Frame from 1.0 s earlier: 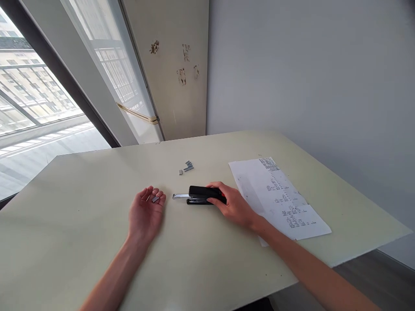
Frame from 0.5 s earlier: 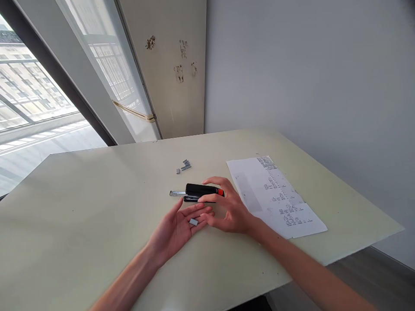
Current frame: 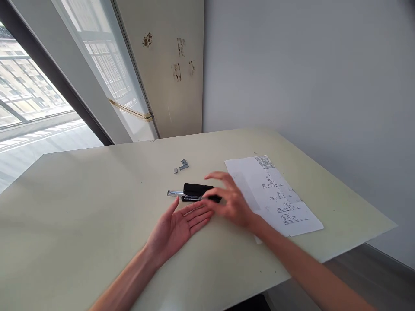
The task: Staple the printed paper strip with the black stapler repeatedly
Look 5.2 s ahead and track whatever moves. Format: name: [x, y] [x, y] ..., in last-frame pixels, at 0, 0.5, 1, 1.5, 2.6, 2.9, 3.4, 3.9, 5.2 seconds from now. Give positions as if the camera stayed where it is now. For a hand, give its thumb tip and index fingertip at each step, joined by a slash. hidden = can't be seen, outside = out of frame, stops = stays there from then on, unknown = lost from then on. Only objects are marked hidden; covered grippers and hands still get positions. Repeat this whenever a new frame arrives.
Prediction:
black stapler with orange button: [202, 192] [202, 192] [201, 194] [191, 193] [148, 174] [147, 175] [147, 175] [147, 175] [169, 168]
printed paper sheet: [270, 195] [270, 195] [270, 195] [270, 195] [270, 195] [270, 195] [268, 198] [206, 232] [164, 241]
small strip of staples: [232, 187] [258, 165] [254, 169] [254, 169] [276, 168] [280, 168] [286, 171] stops
left hand: [182, 196]/[204, 203] [178, 196]/[188, 203] [188, 210]/[173, 185] [186, 205]/[176, 184] [147, 185]/[131, 167] [143, 184]/[128, 169] [149, 187]/[144, 174] [179, 204]/[182, 196] [172, 171]/[165, 162]
right hand: [205, 198]/[204, 199] [251, 164]/[253, 162] [218, 181]/[217, 186] [213, 191]/[210, 186] [255, 169]/[257, 164] [278, 168]/[278, 165] [254, 188]/[254, 176] [193, 217]/[199, 197] [231, 174]/[227, 175]

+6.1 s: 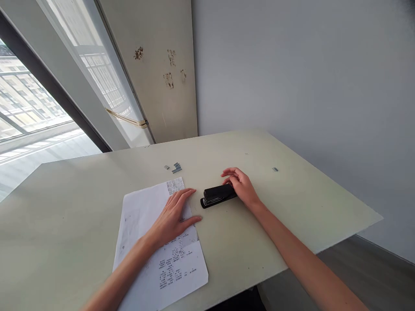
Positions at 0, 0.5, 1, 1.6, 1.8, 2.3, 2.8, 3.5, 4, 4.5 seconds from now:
black stapler with orange button: [220, 195] [221, 196] [212, 200] [215, 197] stops
left hand: [200, 217]/[197, 191] [194, 218]/[195, 202] [199, 205]/[197, 205] [163, 172]/[167, 166] [165, 170]/[169, 167] [182, 189]/[183, 189] [192, 204]/[192, 204] [190, 205]/[193, 204] [184, 206]/[189, 199] [187, 206]/[189, 204]
right hand: [231, 177]/[224, 174] [229, 176]/[223, 179] [207, 206]/[210, 199] [210, 203]/[213, 195] stops

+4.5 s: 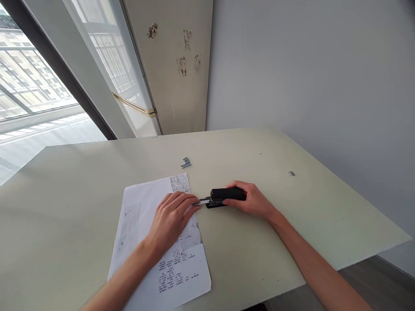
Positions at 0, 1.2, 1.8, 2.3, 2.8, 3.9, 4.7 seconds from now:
black stapler with orange button: [228, 197] [227, 196] [227, 196] [228, 196] [228, 196] [225, 212] [232, 198]
printed paper sheet: [160, 238] [160, 238] [160, 238] [160, 238] [160, 238] [160, 238] [164, 255]
left hand: [199, 205]/[201, 202] [201, 203]/[202, 201] [201, 202]/[202, 200] [201, 200]/[203, 202] [202, 201]/[204, 196] [212, 217]/[205, 216] [171, 182]/[163, 190]
right hand: [223, 202]/[226, 196] [223, 202]/[225, 195] [223, 202]/[225, 195] [223, 202]/[225, 195] [223, 202]/[225, 194] [222, 220]/[222, 209] [228, 203]/[230, 195]

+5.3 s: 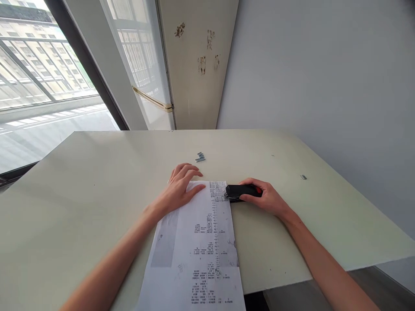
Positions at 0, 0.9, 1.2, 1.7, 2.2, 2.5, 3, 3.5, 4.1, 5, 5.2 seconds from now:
black stapler with orange button: [244, 192] [234, 193] [232, 194] [232, 195] [232, 195] [233, 195] [233, 196] [233, 196] [232, 196] [240, 196] [249, 190]
printed paper sheet: [196, 242] [205, 248] stops
left hand: [204, 187]/[204, 179] [229, 230]/[234, 210] [229, 231]/[234, 211] [231, 232]/[235, 211] [231, 232]/[235, 211] [231, 232]/[235, 211] [232, 233]/[235, 212] [232, 234]/[234, 212] [230, 231]/[236, 211] [223, 232]/[231, 213] [216, 232]/[227, 213]
right hand: [239, 195]/[239, 190] [222, 177]/[220, 174] [220, 178]/[220, 176] [219, 179]/[219, 178] [220, 179]/[219, 178] [219, 179]/[218, 179] [221, 180]/[220, 178] [221, 180]/[220, 180] [223, 182]/[219, 176] [231, 201]/[230, 192] [241, 194]/[240, 188]

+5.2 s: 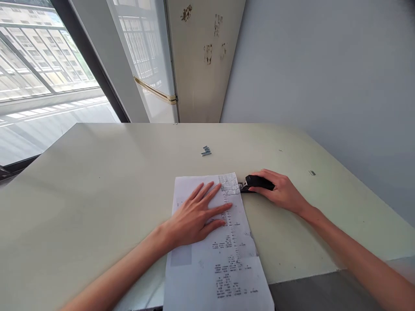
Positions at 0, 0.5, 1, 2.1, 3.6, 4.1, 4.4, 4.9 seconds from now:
black stapler with orange button: [258, 184] [245, 173] [243, 169] hidden [230, 170] [229, 171] [229, 172] [225, 184]
printed paper sheet: [213, 239] [192, 233] [186, 229] [249, 217] [290, 188] stops
left hand: [225, 225]/[235, 207] [200, 216]/[208, 192] [182, 177]/[169, 178] [196, 165]/[198, 165] [201, 172]/[200, 180] [190, 162]/[188, 168] [183, 158]/[185, 161] [181, 159]/[196, 162]
right hand: [250, 188]/[248, 181] [236, 173]/[235, 168] [256, 168]/[254, 162] [269, 173]/[263, 178] [244, 161]/[234, 166] [246, 162]/[238, 166] [232, 175]/[232, 168] [230, 176]/[227, 190]

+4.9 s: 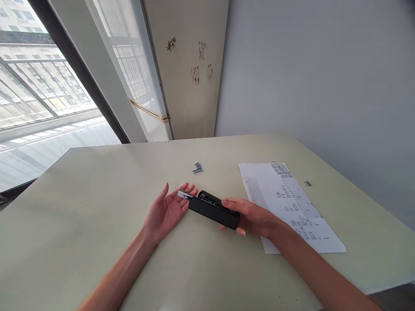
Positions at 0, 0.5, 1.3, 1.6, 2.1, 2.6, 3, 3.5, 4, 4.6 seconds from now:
black stapler with orange button: [215, 210] [219, 197] [211, 197] [182, 180] [171, 175] stops
small strip of staples: hidden hidden [170, 206] hidden hidden hidden hidden [314, 190] stops
left hand: [171, 183]/[186, 184] [177, 190]/[176, 184] [185, 194]/[185, 189] [171, 192]/[171, 195] [167, 190]/[185, 185] [176, 190]/[191, 189] [176, 191]/[190, 189] [180, 193]/[188, 192] [183, 193]/[190, 193] [184, 193]/[189, 193]
right hand: [220, 200]/[218, 215] [223, 200]/[221, 190] [218, 202]/[215, 193] [189, 182]/[186, 172] [177, 206]/[175, 194] [251, 179]/[249, 176] [312, 188]/[313, 186] [216, 201]/[216, 206] [213, 205]/[212, 208] [214, 205]/[214, 210]

